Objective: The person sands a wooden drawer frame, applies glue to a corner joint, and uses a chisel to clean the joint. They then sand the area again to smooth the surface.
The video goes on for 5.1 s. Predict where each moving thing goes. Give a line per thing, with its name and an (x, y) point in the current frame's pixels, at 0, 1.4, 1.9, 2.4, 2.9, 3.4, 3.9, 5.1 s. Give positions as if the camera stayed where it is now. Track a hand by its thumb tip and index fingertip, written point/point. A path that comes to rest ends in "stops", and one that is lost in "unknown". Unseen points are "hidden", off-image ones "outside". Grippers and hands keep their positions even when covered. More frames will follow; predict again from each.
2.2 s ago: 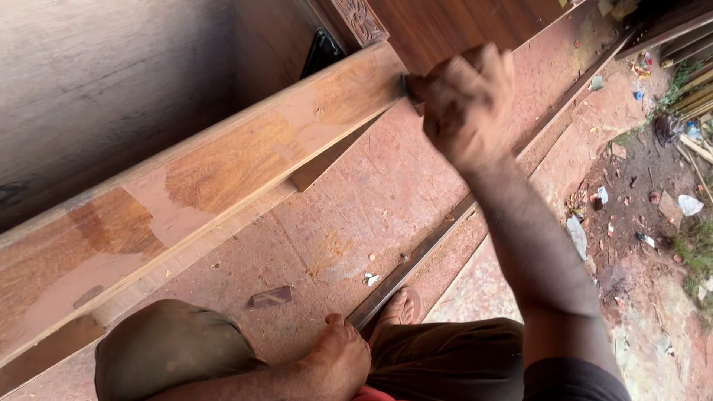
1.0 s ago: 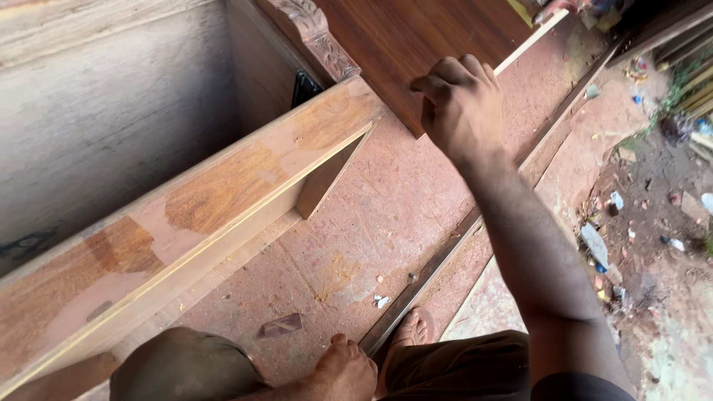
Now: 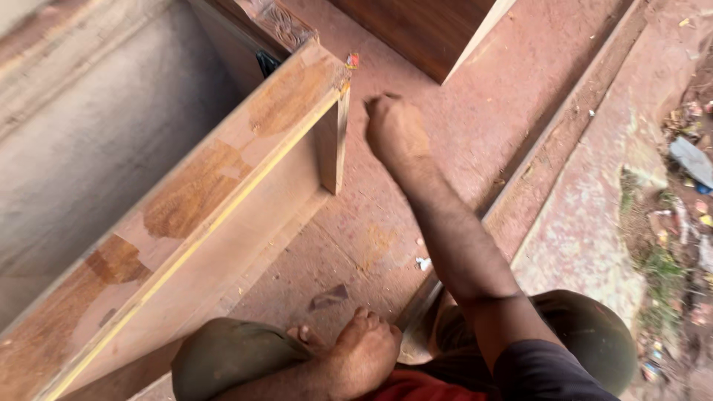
small folded sandpaper piece: (373, 106) (383, 212) stops
slotted metal plane blade: hidden hidden hidden outside (346, 69) (352, 93) outside (309, 57)
left hand: (381, 344)/(380, 332) (312, 99)/(272, 49) (301, 89)/(276, 60) (324, 124)/(257, 69) (366, 108)/(280, 62) (348, 107)/(266, 79) (360, 112)/(271, 48) (282, 177)/(251, 167)

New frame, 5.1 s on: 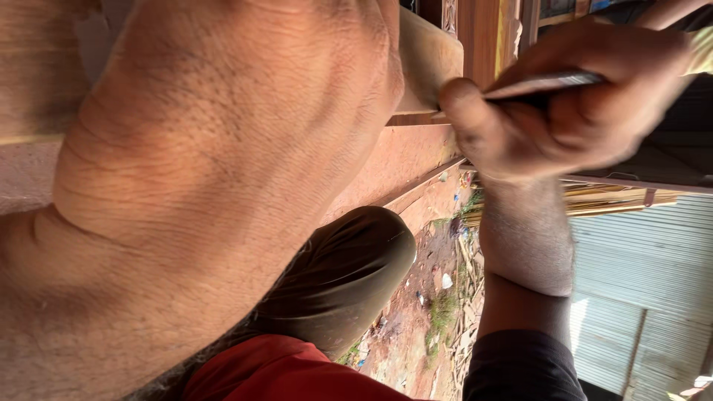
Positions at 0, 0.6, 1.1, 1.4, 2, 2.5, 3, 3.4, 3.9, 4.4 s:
slotted metal plane blade: (529, 87) (546, 146) (570, 130) (577, 128) (536, 133) (492, 188) (237, 331) (264, 306) (303, 270) (349, 229)
left hand: (260, 112)/(236, 48) (314, 116)/(287, 33) (342, 129)/(311, 34) (346, 122)/(310, 13) (338, 111)/outside (173, 136)/outside unknown
right hand: (453, 110)/(537, 90) (478, 149)/(574, 105) (514, 141)/(568, 103) (552, 157)/(558, 123) (515, 141)/(537, 124) (442, 151)/(479, 172) (197, 341)/(227, 307) (154, 273)/(88, 225) (145, 295)/(100, 292) (345, 226)/(358, 230)

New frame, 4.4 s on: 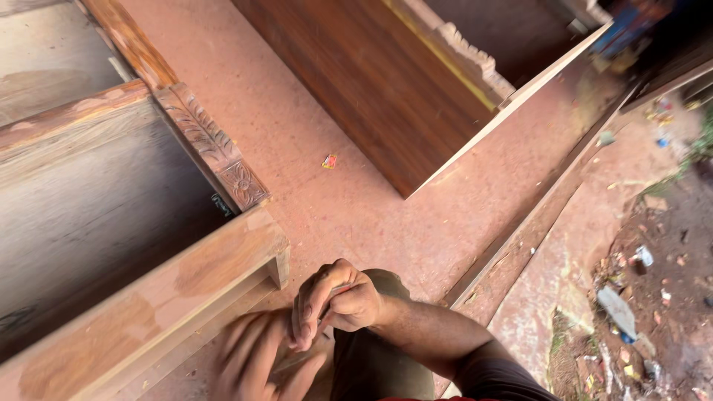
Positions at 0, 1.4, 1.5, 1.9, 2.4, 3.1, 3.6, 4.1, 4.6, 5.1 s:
slotted metal plane blade: (317, 317) (315, 310) (318, 306) (293, 326) (259, 304) (293, 329) (325, 309) (307, 309) (256, 321) (237, 359)
left hand: (300, 355)/(282, 330) (291, 358)/(265, 377) (289, 354)/(262, 377) (280, 314)/(299, 329) (265, 319)/(267, 307) (244, 312)/(265, 332) (231, 332)/(227, 317) (270, 340)/(268, 320) (260, 359)/(263, 338) (230, 382)/(218, 367)
right hand: (324, 314)/(313, 319) (333, 268)/(320, 263) (342, 259)/(328, 259) outside (301, 328)/(293, 290) (325, 329)/(294, 329) (319, 319)/(316, 320) (316, 313)/(306, 308) (321, 301)/(319, 278) (286, 370)/(294, 353)

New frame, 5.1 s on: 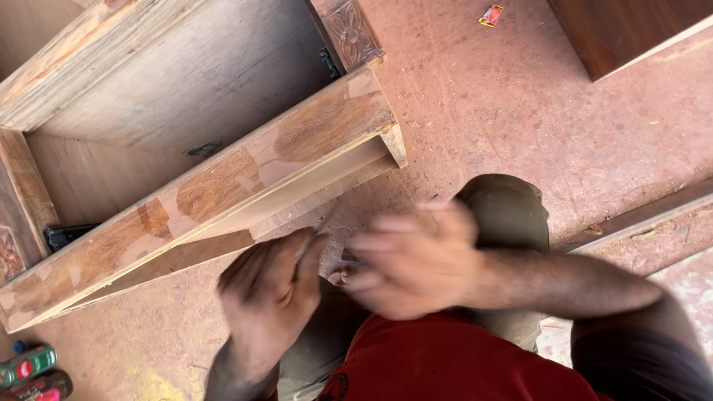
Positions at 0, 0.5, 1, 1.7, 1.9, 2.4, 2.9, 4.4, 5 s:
slotted metal plane blade: (317, 239) (260, 272) (306, 194) (305, 205) (295, 239) (313, 206) (323, 183) hidden (333, 222)
left hand: (317, 253)/(306, 238) (211, 162)/(192, 162) (226, 146)/(211, 169) (217, 147)/(208, 164) (215, 149)/(210, 168) (212, 148)/(206, 172) (211, 150)/(208, 172) (228, 162)/(206, 150) (228, 166)/(210, 168)
right hand: (357, 265)/(358, 257) (247, 247)/(267, 244) (270, 209)/(292, 213) (251, 239)/(273, 229) (262, 236)/(276, 225) (261, 234)/(286, 235) (288, 228)/(288, 228) (288, 259)/(298, 257) (267, 278)/(287, 282)

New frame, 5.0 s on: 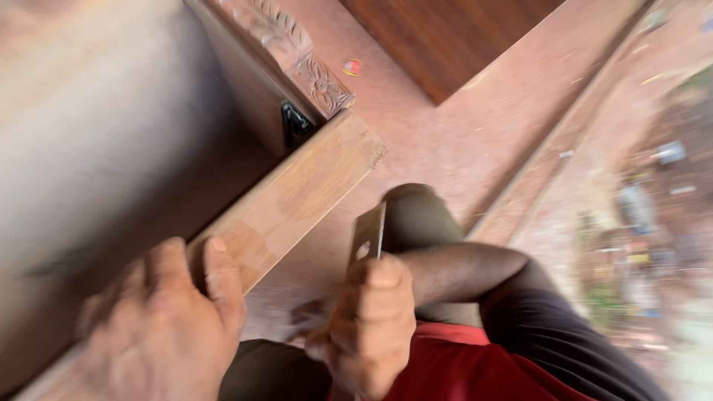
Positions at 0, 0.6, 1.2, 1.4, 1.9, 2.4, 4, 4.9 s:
slotted metal plane blade: (367, 262) (332, 238) (351, 231) (355, 259) (347, 283) (343, 288) (335, 291) (365, 293)
left hand: (209, 247)/(176, 258) (196, 238)/(171, 265) (191, 241)/(171, 268) (192, 241)/(169, 267) (182, 243)/(166, 257) (187, 243)/(170, 255) (183, 246)/(164, 255) (177, 247)/(165, 260)
right hand: (321, 353)/(341, 347) (292, 328)/(322, 301) (290, 312)/(321, 278) (312, 336)/(338, 303) (326, 342)/(332, 301) (329, 330)/(324, 301) (304, 343)/(325, 315) (333, 355)/(357, 312)

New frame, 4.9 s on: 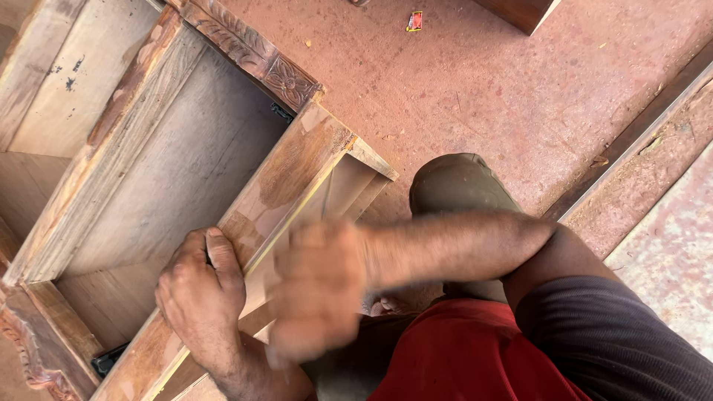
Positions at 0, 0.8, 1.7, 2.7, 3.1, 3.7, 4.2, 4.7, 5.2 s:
slotted metal plane blade: (306, 270) (333, 253) (360, 74) (380, 68) (416, 193) (373, 231) (366, 201) (360, 224) (351, 224)
left hand: (211, 231)/(214, 240) (211, 230)/(211, 236) (217, 225)/(218, 245) (210, 235)/(214, 248) (208, 221)/(206, 223) (157, 186)/(151, 184) (108, 199)/(66, 188) (224, 175)/(175, 183) (260, 163)/(248, 177)
right hand: (258, 320)/(301, 285) (301, 295)/(314, 282) outside/(367, 32) (358, 47)/(364, 84) (408, 206)/(410, 204) (373, 241)/(375, 233) (371, 204)/(364, 205) (369, 226)/(361, 228) (358, 227)/(350, 227)

